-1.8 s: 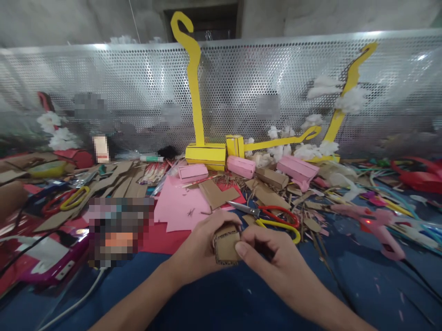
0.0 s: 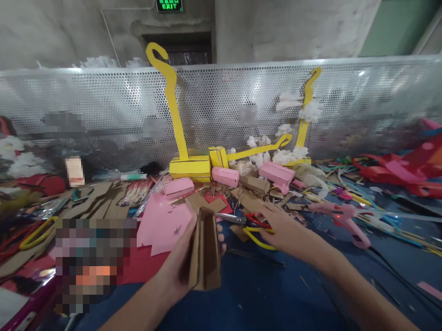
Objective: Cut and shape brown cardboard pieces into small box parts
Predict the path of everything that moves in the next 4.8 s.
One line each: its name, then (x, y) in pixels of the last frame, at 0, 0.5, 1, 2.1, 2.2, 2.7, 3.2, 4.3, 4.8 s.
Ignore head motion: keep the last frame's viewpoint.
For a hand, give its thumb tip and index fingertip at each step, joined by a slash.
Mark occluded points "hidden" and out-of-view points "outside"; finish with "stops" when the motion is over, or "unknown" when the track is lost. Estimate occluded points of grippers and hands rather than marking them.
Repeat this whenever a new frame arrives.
brown cardboard open box: (206, 250) (205, 249) (197, 251) (197, 267) (198, 267) (197, 268) (197, 268) (198, 265) (202, 272)
scissors with red and yellow handles: (249, 225) (253, 215) (255, 216) (247, 231) (247, 231) (249, 234) (249, 235) (248, 231) (247, 236)
left hand: (202, 215)/(217, 224) (198, 216)/(216, 224) (193, 210)/(214, 230) (199, 216)/(222, 235) (200, 217)/(220, 240) (200, 216)/(221, 244) (201, 218)/(221, 246) (201, 215)/(224, 250) (207, 220)/(229, 258)
right hand: (262, 228)/(256, 224) (267, 221)/(261, 215) (256, 227)/(262, 206) (258, 242)/(252, 220) (258, 242)/(253, 224) (262, 243)/(263, 238) (258, 243)/(269, 244) (243, 251)/(250, 223) (248, 242)/(258, 237)

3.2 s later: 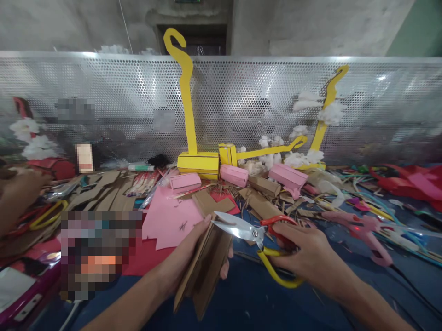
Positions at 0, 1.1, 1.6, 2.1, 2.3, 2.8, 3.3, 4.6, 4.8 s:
brown cardboard open box: (205, 268) (206, 266) (211, 273) (212, 269) (208, 259) (204, 212) (203, 225) (212, 236) (213, 231)
scissors with red and yellow handles: (261, 239) (260, 235) (259, 240) (266, 233) (270, 225) (265, 221) (259, 226) stops
left hand: (211, 216)/(231, 248) (211, 213)/(234, 252) (218, 219)/(239, 262) (213, 219)/(240, 260) (206, 209)/(234, 241) (219, 229)/(209, 200) (219, 231)/(208, 210) (218, 240)/(209, 225) (221, 239)/(218, 216)
right hand: (268, 248)/(282, 250) (251, 255)/(261, 226) (258, 245)/(269, 242) (265, 238)/(279, 243) (260, 230)/(277, 234) (259, 229)/(269, 230) (266, 232)/(261, 224) (265, 236)/(260, 228) (265, 236)/(259, 227)

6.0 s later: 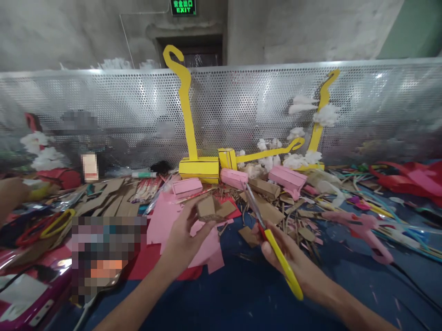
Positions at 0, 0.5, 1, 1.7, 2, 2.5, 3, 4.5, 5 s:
scissors with red and yellow handles: (267, 232) (266, 227) (254, 242) (253, 239) (253, 240) (256, 237) (263, 240) stops
left hand: (214, 220)/(207, 198) (200, 206)/(202, 200) (196, 206)/(199, 206) (197, 209)/(202, 205) (199, 212)/(200, 210) (206, 221)/(210, 213) (211, 229)/(213, 221) (210, 233)/(214, 220) (211, 232)/(216, 222)
right hand: (261, 242)/(250, 230) (259, 233)/(257, 235) (250, 255)/(261, 255) (252, 255)/(264, 254) (254, 258)/(264, 255) (248, 262)/(260, 240) (250, 252)/(273, 250) (252, 251)/(274, 248) (253, 250)/(276, 249)

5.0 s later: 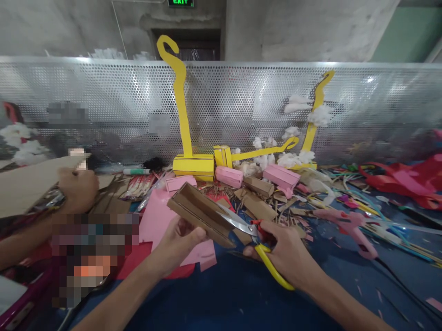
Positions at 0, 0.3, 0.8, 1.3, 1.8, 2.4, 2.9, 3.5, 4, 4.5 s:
brown cardboard open box: (201, 214) (204, 218) (205, 218) (208, 221) (208, 222) (208, 221) (212, 225) (213, 226) (212, 225) (217, 230)
scissors with red and yellow handles: (256, 237) (254, 238) (254, 240) (253, 239) (252, 241) (252, 240) (251, 241) (253, 246) (253, 246) (252, 242)
left hand: (204, 230)/(209, 219) (209, 236)/(211, 224) (208, 234)/(213, 224) (212, 240)/(214, 223) (211, 239)/(216, 226) (209, 237)/(214, 225) (214, 242)/(218, 225) (212, 243)/(218, 230) (210, 241)/(215, 229) (216, 245)/(222, 226)
right hand: (246, 247)/(269, 246) (244, 249)/(259, 241) (245, 250)/(268, 249) (245, 251)/(255, 239) (242, 251)/(262, 250) (240, 250)/(261, 249) (244, 249)/(254, 245) (242, 250)/(264, 256) (241, 256)/(266, 258) (243, 253)/(255, 248)

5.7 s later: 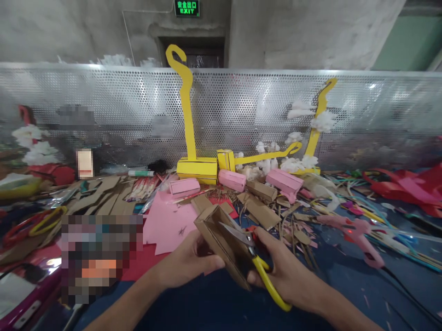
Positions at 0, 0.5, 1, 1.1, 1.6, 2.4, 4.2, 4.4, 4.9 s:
brown cardboard open box: (223, 245) (219, 246) (218, 242) (216, 239) (219, 249) (217, 248) (215, 260) (206, 258) (210, 248)
scissors with red and yellow handles: (253, 248) (250, 258) (249, 250) (247, 248) (246, 249) (245, 252) (256, 239) (256, 234) (253, 229)
left hand: (225, 262)/(223, 246) (217, 264)/(224, 254) (216, 256)/(221, 239) (208, 240)/(216, 227) (208, 247)/(211, 235) (204, 246)/(212, 228) (205, 228)/(216, 230) (201, 217)/(222, 236) (207, 218)/(211, 215)
right hand: (249, 272)/(248, 250) (245, 280)/(244, 262) (245, 276)/(251, 265) (245, 272)/(251, 264) (249, 272)/(244, 256) (246, 271)/(250, 270) (251, 249)/(251, 236) (252, 262)/(253, 230) (248, 242)/(255, 233)

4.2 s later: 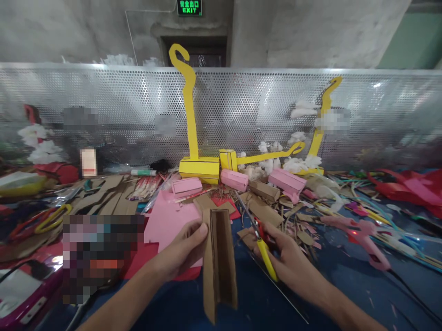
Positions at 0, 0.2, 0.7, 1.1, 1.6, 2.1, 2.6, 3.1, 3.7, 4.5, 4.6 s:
brown cardboard open box: (219, 259) (209, 258) (213, 247) (202, 241) (202, 241) (207, 241) (202, 233) (210, 219) (209, 246) stops
scissors with red and yellow handles: (260, 239) (259, 234) (256, 230) (251, 235) (251, 234) (253, 231) (256, 226) (254, 228) (251, 233) stops
left hand: (209, 228)/(219, 230) (204, 217)/(225, 236) (210, 218)/(214, 215) (147, 241)/(136, 215) (152, 240)/(149, 222) (222, 236)/(218, 223) (212, 207)/(219, 222) (206, 205)/(213, 207) (214, 226)/(221, 230) (216, 232)/(222, 220) (216, 233)/(223, 221)
right hand: (254, 250)/(254, 236) (255, 262)/(256, 230) (251, 242)/(258, 233) (248, 247)/(252, 234) (249, 245)/(253, 232) (251, 242)/(256, 231) (252, 238)/(258, 230) (251, 240)/(258, 236) (258, 249)/(254, 235) (263, 251)/(260, 238) (264, 252)/(262, 242)

